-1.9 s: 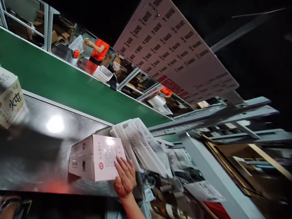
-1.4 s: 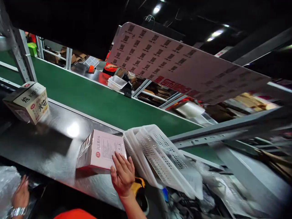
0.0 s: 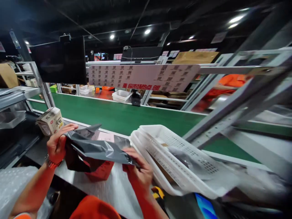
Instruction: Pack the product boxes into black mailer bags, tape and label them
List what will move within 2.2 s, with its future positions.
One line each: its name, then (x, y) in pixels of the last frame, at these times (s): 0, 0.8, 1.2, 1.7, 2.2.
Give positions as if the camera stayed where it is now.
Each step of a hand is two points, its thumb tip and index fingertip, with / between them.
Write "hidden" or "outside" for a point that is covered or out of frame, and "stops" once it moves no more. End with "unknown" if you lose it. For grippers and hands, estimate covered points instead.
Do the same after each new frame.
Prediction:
black plastic mailer bag: (94, 149) (106, 109) (102, 138) (99, 144) (99, 145)
left hand: (65, 136)/(73, 131) (69, 86)/(68, 82) (95, 151)/(94, 141) (91, 163)/(93, 150) (75, 140)/(80, 139)
right hand: (127, 161)/(121, 158) (133, 101)/(128, 96) (95, 164)/(94, 168) (111, 148)/(111, 140) (111, 164)/(112, 166)

